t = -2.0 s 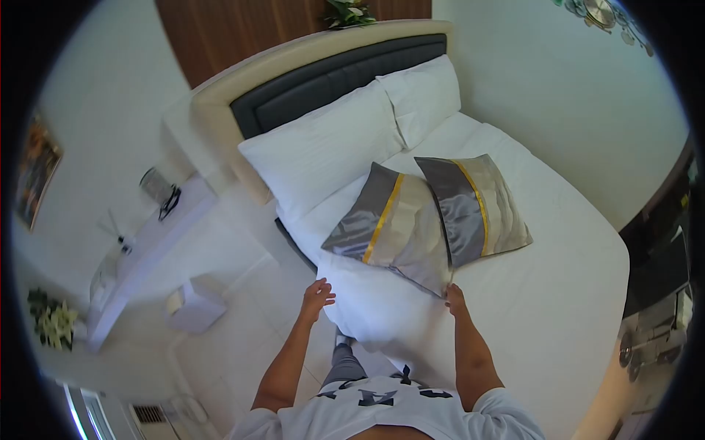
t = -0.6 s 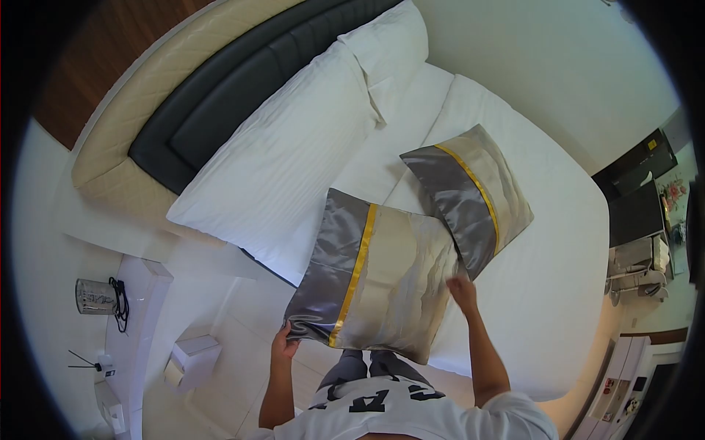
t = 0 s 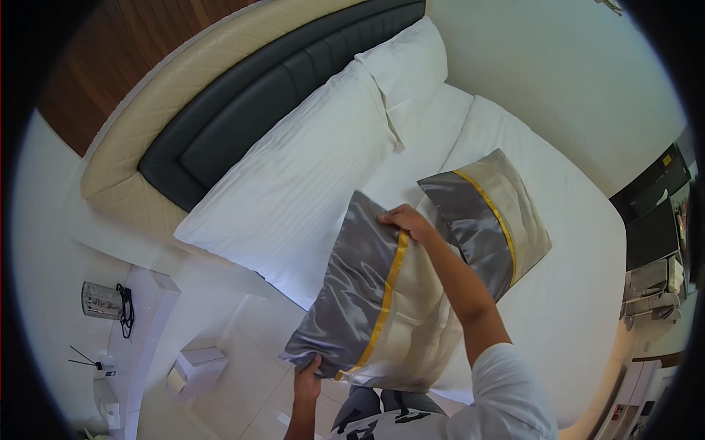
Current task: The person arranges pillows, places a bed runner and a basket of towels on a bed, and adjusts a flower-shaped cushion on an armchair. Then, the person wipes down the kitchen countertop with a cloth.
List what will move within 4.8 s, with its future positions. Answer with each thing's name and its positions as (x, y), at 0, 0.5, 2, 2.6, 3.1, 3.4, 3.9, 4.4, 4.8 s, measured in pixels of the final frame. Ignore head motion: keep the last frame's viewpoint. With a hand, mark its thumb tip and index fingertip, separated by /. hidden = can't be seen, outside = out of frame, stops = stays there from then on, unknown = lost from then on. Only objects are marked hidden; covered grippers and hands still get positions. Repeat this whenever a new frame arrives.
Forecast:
grey and beige satin cushion with gold stripe: (380, 302) (378, 219) (415, 210) (413, 311) (410, 309) (407, 309) (366, 214) (351, 206) (343, 189)
left hand: (320, 357)/(313, 346) (287, 339)/(280, 324) (286, 197)/(283, 188) (320, 366)/(327, 364) (339, 314)/(336, 314) (354, 293)/(352, 292) (335, 291)/(326, 274) (348, 264)/(333, 256) (336, 243)/(321, 239)
right hand: (380, 219)/(388, 225) (472, 127)/(462, 124) (576, 182)/(573, 179) (499, 364)/(492, 363) (479, 320)/(481, 315) (468, 304)/(464, 300) (460, 180)/(460, 162) (417, 157)/(413, 151) (396, 138)/(394, 132)

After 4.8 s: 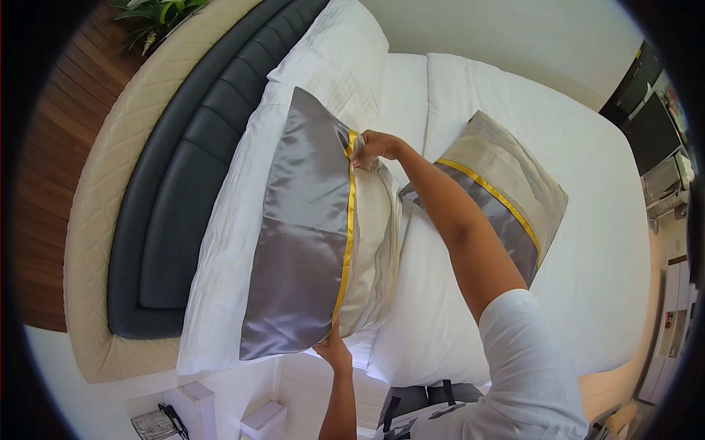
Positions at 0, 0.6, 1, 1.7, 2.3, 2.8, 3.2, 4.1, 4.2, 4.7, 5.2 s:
grey and beige satin cushion with gold stripe: (323, 233) (322, 235) (323, 228) (340, 219) stops
grey and beige satin cushion with gold stripe: (498, 192) (498, 192) (498, 192) (498, 200) (586, 353) hidden hidden hidden hidden hidden hidden
left hand: (336, 317)/(318, 316) (242, 333)/(241, 330) (246, 342)/(254, 347) (286, 370)/(268, 358) (558, 383)/(563, 361) (610, 410)/(611, 406) (615, 401)/(613, 399) unknown
right hand: (356, 162)/(351, 154) (315, 97)/(317, 97) (311, 90)/(315, 92) (535, 251)/(529, 249) (622, 415)/(622, 396) unknown

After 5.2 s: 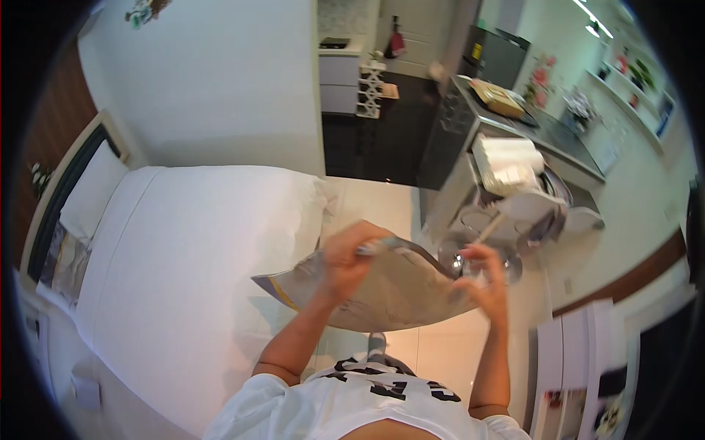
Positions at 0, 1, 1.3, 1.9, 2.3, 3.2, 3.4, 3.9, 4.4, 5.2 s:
grey and beige satin cushion with gold stripe: (380, 286) (312, 54) (269, 70) (226, 86) (186, 87) (125, 125) (115, 139) (132, 183) (128, 182) (126, 187)
left hand: (378, 245)/(388, 235) (318, 139)/(330, 149) (279, 126)/(282, 128) (211, 140)/(203, 148) (177, 136)/(177, 136) (114, 150)/(113, 150) (119, 154)/(113, 160) (152, 178)/(149, 186) (147, 182)/(146, 183) (134, 192)/(139, 195)
right hand: (457, 276)/(472, 250) (322, 41)/(322, 40) (279, 37)/(276, 38) (231, 51)/(231, 50) (191, 58)/(191, 57) (122, 106)/(122, 108) (120, 120)/(120, 122) (144, 158)/(146, 159) (136, 158)/(135, 163) (128, 169)/(129, 175)

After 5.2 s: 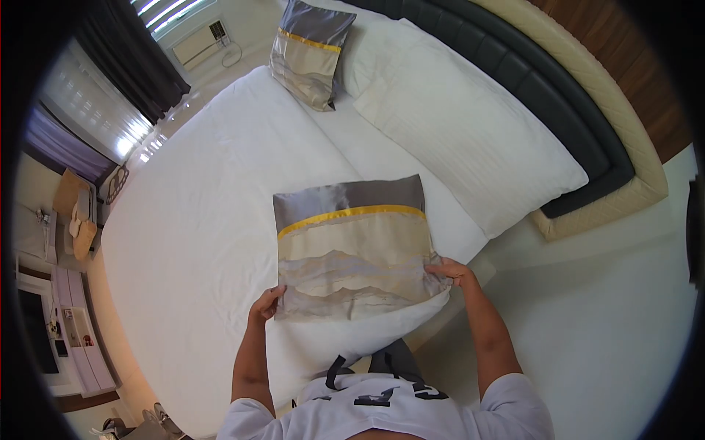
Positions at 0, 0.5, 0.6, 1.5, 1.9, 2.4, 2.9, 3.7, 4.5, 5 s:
grey and beige satin cushion with gold stripe: (355, 251) (386, 203) (405, 178) (432, 154) (439, 136) (436, 139) (436, 137) (435, 140) (419, 137) (419, 137)
white duvet: (198, 225) (198, 225) (198, 225) (198, 225) (198, 225) (198, 225) (198, 225) (198, 225) (198, 225) (242, 265)
left hand: (284, 283)/(291, 285) (302, 227)/(303, 214) (318, 192)/(320, 182) (383, 70)/(389, 75) (385, 45)/(384, 50) (388, 45)/(387, 48) (386, 44)/(386, 45) (377, 45)/(375, 45) (377, 350)/(385, 327) (353, 382)/(361, 366)
right hand: (429, 263)/(426, 254) (440, 268)/(440, 255) (444, 258)/(447, 248) (505, 176)/(510, 173) (524, 159)/(525, 161) (525, 159)/(525, 160) (525, 165)/(524, 169) (528, 164)/(526, 170) (437, 274)/(451, 260) (444, 295)/(456, 288)

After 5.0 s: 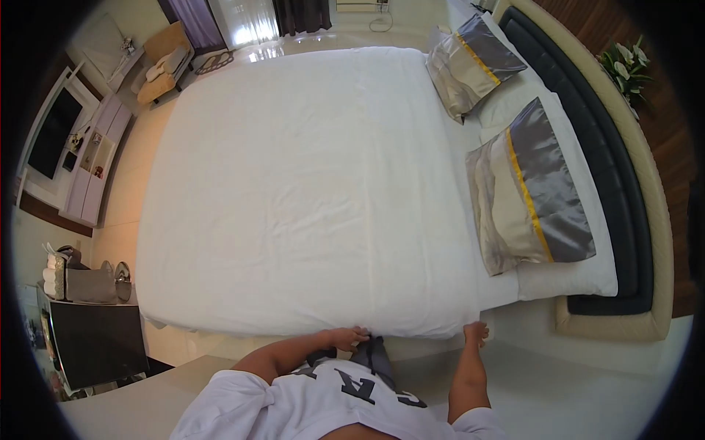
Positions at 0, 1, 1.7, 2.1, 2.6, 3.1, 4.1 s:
white duvet: (308, 192) (260, 213) (219, 198) (219, 198) (219, 198) (219, 198) (188, 211)
left hand: (351, 348)/(367, 338) (278, 337)/(284, 330) (175, 359)/(175, 356) (148, 339)/(149, 337) (119, 293)/(122, 289) (123, 265)/(127, 263) (138, 228)/(143, 230)
right hand: (467, 319)/(478, 319) (352, 351)/(350, 339) (178, 294)/(178, 268) (148, 303)/(140, 276) (144, 299)/(139, 272) (128, 288)/(130, 274) (141, 302)/(138, 301)

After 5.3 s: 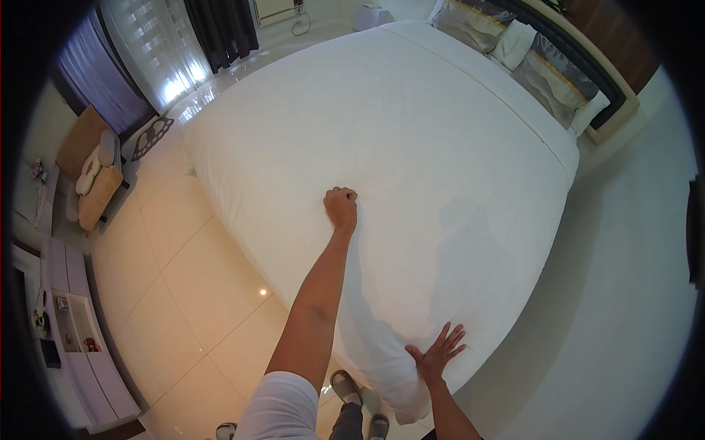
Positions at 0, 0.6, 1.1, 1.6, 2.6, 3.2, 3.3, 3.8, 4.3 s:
woven basket of rolled white towels: hidden hidden hidden hidden hidden (311, 404) (338, 382) (381, 385) (443, 383)
left hand: (353, 191)/(350, 188) (293, 367)/(291, 370) outside unknown
right hand: (407, 345)/(451, 323) (408, 349)/(451, 325) (335, 431)/(327, 417) unknown

